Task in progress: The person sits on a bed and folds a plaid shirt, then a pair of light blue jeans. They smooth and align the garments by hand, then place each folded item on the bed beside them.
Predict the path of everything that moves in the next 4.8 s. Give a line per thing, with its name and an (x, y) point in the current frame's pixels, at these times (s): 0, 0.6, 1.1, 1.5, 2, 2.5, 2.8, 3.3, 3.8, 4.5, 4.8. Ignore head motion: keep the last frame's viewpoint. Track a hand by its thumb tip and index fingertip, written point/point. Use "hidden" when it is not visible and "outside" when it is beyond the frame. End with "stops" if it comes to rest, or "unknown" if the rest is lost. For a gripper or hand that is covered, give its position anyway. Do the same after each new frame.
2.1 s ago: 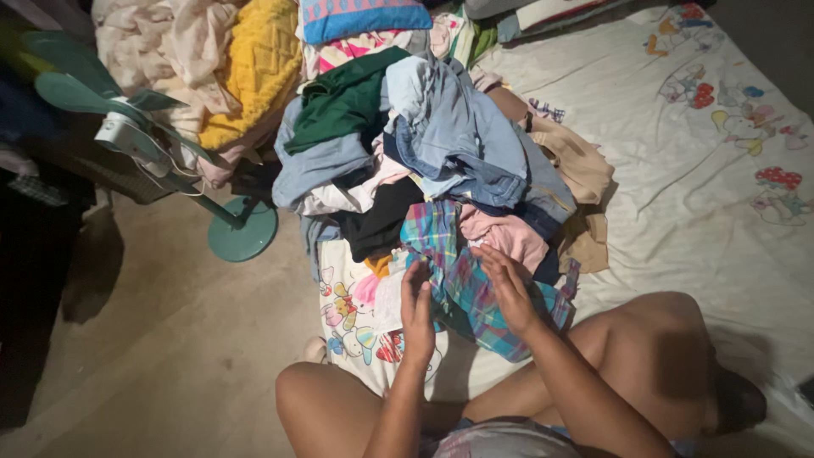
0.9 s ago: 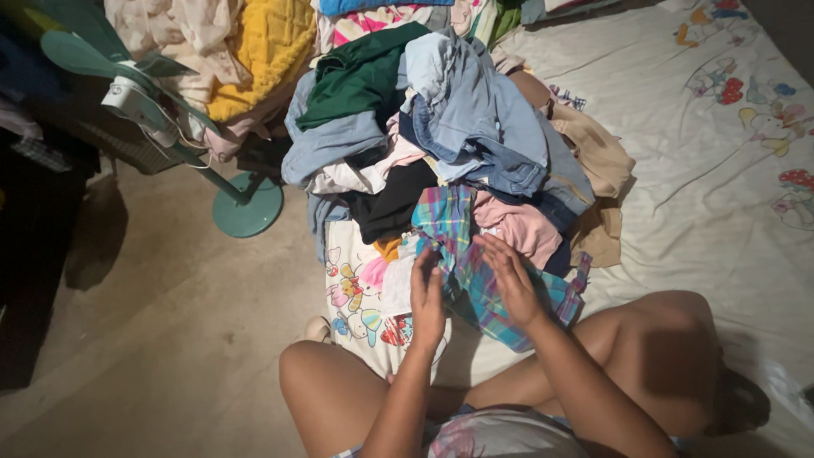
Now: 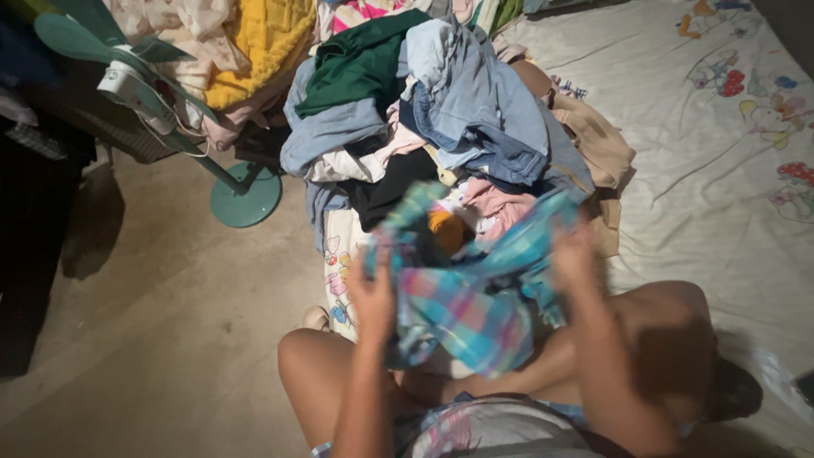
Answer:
turquoise plaid garment: (468, 290) (471, 265) (476, 249) (475, 254) (475, 273) (466, 249) (475, 230) (464, 280) (466, 263) (434, 272) (437, 276)
light blue jeans: (476, 99) (476, 99) (476, 99) (476, 99) (476, 99) (476, 99) (475, 96) (436, 130) (447, 116) stops
left hand: (386, 251)/(375, 240) (409, 287)/(389, 260) (453, 255)/(407, 212) (395, 255)/(392, 230) (429, 294)/(429, 237) (395, 228)/(407, 230) (427, 182)/(417, 171) (409, 217)/(411, 223) (412, 263)/(403, 228) (337, 250)/(376, 217) (366, 249)/(374, 240)
right hand: (553, 216)/(560, 213) (459, 311)/(457, 273) (512, 207)/(509, 194) (533, 216)/(539, 211) (474, 252)/(470, 224) (492, 203)/(480, 160) (481, 174)/(528, 118) (460, 256)/(472, 232) (500, 221)/(490, 195) (430, 270)/(416, 260) (483, 202)/(459, 204)

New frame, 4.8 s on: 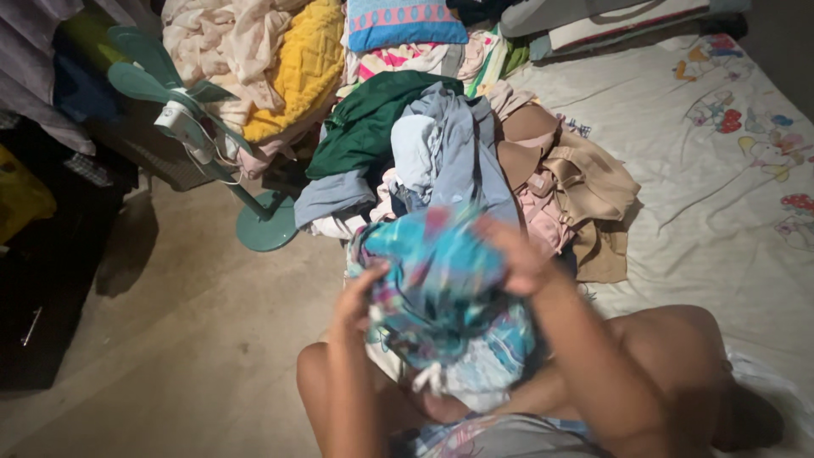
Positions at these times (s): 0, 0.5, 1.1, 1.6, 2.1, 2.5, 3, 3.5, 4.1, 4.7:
turquoise plaid garment: (445, 295) (462, 262) (489, 216) (484, 248) (477, 253) (494, 251) (469, 274) (467, 266) (473, 263) (468, 275)
left hand: (379, 269)/(387, 262) (448, 323)/(456, 360) (329, 265)/(338, 253) (453, 220)/(446, 189) (428, 271)/(410, 233) (420, 271)/(431, 267) (395, 250)/(423, 243) (356, 252)/(372, 273) (365, 254)/(368, 249) (469, 299)/(432, 267)
right hand: (486, 225)/(465, 227) (487, 259)/(530, 199) (605, 173)/(610, 183) (464, 207)/(467, 179) (467, 230)/(466, 212) (448, 270)/(436, 262) (442, 264)/(419, 265) (509, 213)/(469, 208) (520, 245)/(514, 231) (483, 278)/(469, 229)

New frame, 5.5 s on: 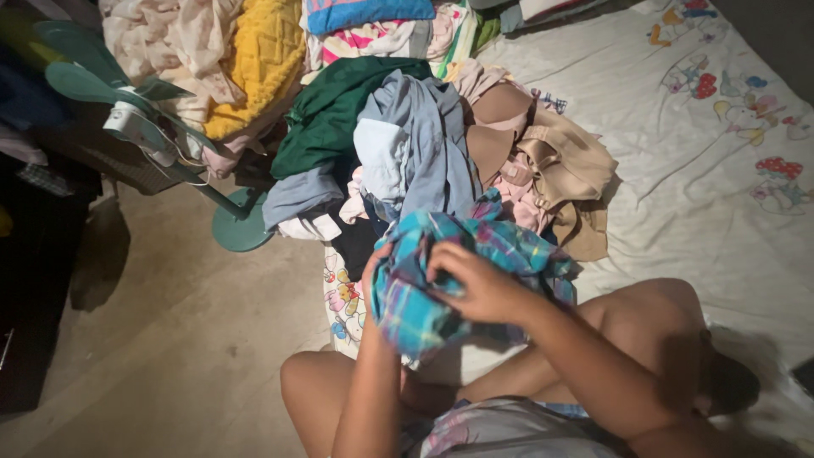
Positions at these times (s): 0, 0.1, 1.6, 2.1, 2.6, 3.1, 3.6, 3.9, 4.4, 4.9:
turquoise plaid garment: (458, 274) (460, 269) (469, 291) (474, 284) (458, 305) (412, 304) (435, 281) (449, 284) (449, 293) (433, 282)
left hand: (388, 250)/(417, 239) (384, 257)/(409, 240) (436, 253)/(416, 210) (451, 275)/(447, 253) (430, 267)/(420, 255) (242, 256)/(270, 261) (392, 250)/(375, 210) (415, 252)/(399, 240) (432, 237)/(411, 228) (270, 245)/(247, 236)
right hand: (451, 292)/(440, 275) (432, 302)/(431, 256) (448, 242)/(450, 214) (482, 201)/(479, 191) (452, 261)/(454, 257) (462, 298)/(456, 280) (470, 250)/(446, 248) (461, 249)/(474, 218) (453, 231)/(450, 222) (524, 212)/(515, 216)

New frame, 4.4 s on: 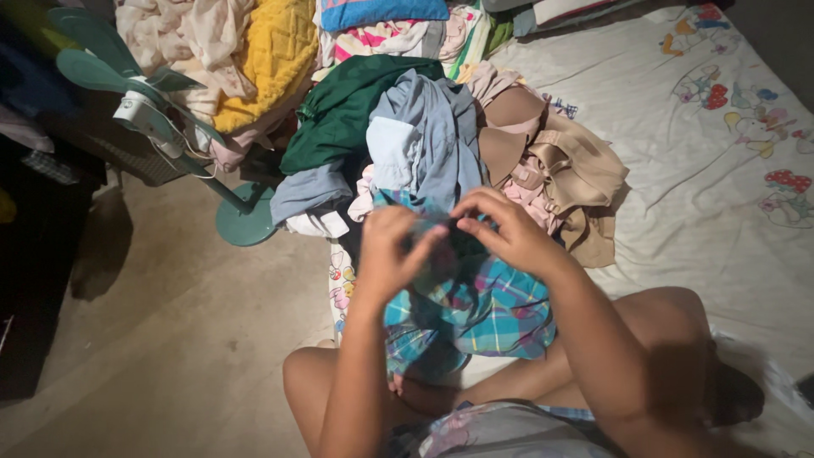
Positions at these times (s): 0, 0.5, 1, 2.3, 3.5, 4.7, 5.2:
turquoise plaid garment: (460, 290) (443, 280) (449, 259) (439, 275) (434, 267) (467, 243) (455, 246)
left hand: (445, 233)/(425, 224) (283, 236)/(259, 226) (420, 246)/(407, 228) (488, 275)/(474, 229) (437, 230)/(428, 217) (247, 226)/(254, 227) (286, 208)/(289, 214)
right hand: (466, 228)/(463, 220) (535, 214)/(526, 218) (520, 264)/(526, 264) (513, 241)/(518, 223) (510, 215)/(520, 190) (682, 188)/(638, 131) (582, 163)/(585, 142)

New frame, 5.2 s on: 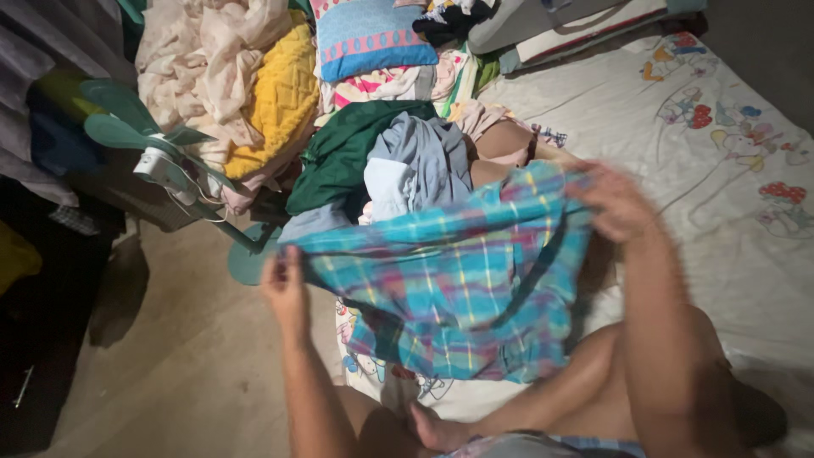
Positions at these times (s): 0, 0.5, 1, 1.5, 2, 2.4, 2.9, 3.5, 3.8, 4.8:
turquoise plaid garment: (458, 277) (452, 252) (447, 274) (460, 282) (453, 228) (467, 257) (473, 262) (476, 264) (472, 272) (455, 273)
left hand: (294, 248)/(297, 253) (294, 169)/(301, 171) (332, 326)/(309, 299) (393, 290)/(368, 298) (330, 281)/(313, 257) (341, 297)/(353, 272) (383, 269)/(362, 255) (332, 293)/(335, 288) (335, 289)/(331, 284) (377, 295)/(368, 270)
right hand: (574, 192)/(575, 172) (554, 139)/(559, 125) (597, 245)/(595, 221) (526, 251)/(528, 233) (600, 187)/(595, 155) (587, 234)/(581, 226) (561, 243)/(560, 236) (625, 229)/(624, 212) (649, 212)/(650, 198) (474, 234)/(476, 229)

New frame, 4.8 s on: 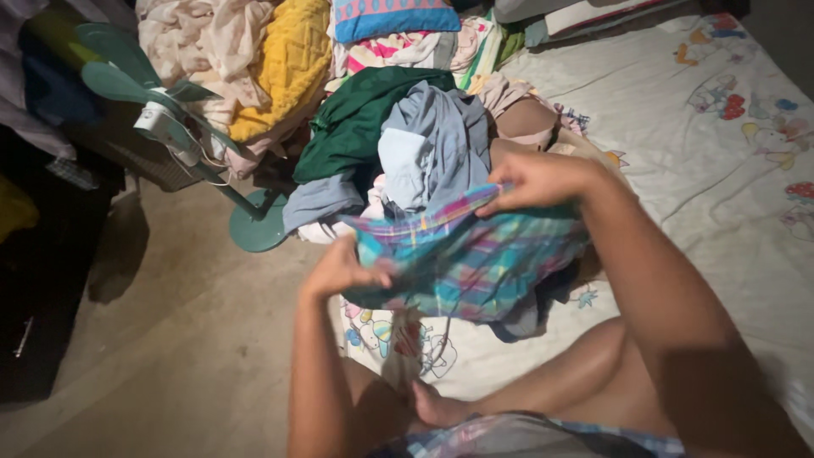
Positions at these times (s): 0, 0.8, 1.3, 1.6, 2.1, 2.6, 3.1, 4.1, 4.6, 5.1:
turquoise plaid garment: (464, 254) (480, 277) (469, 152) (480, 257) (498, 233) (520, 247) (793, 192) (725, 240) stops
light blue jeans: (434, 144) (434, 144) (434, 144) (434, 144) (434, 144) (434, 144) (434, 144) (459, 190) (450, 234) (433, 177)
left hand: (382, 271)/(374, 244) (377, 229)/(405, 227) (374, 206)/(367, 196) (425, 294)/(415, 289) (423, 232)/(411, 229) (431, 235)/(427, 243) (491, 232)/(493, 227) (463, 277)/(450, 238) (464, 264)/(457, 237) (372, 240)/(370, 214)
right hand: (489, 217)/(491, 211) (600, 159)/(577, 165) (585, 170)/(576, 147) (555, 255)/(545, 263) (560, 224)/(576, 224) (548, 247)/(549, 237) outside (480, 278)/(480, 245) (556, 380)/(539, 321) (373, 200)/(365, 170)

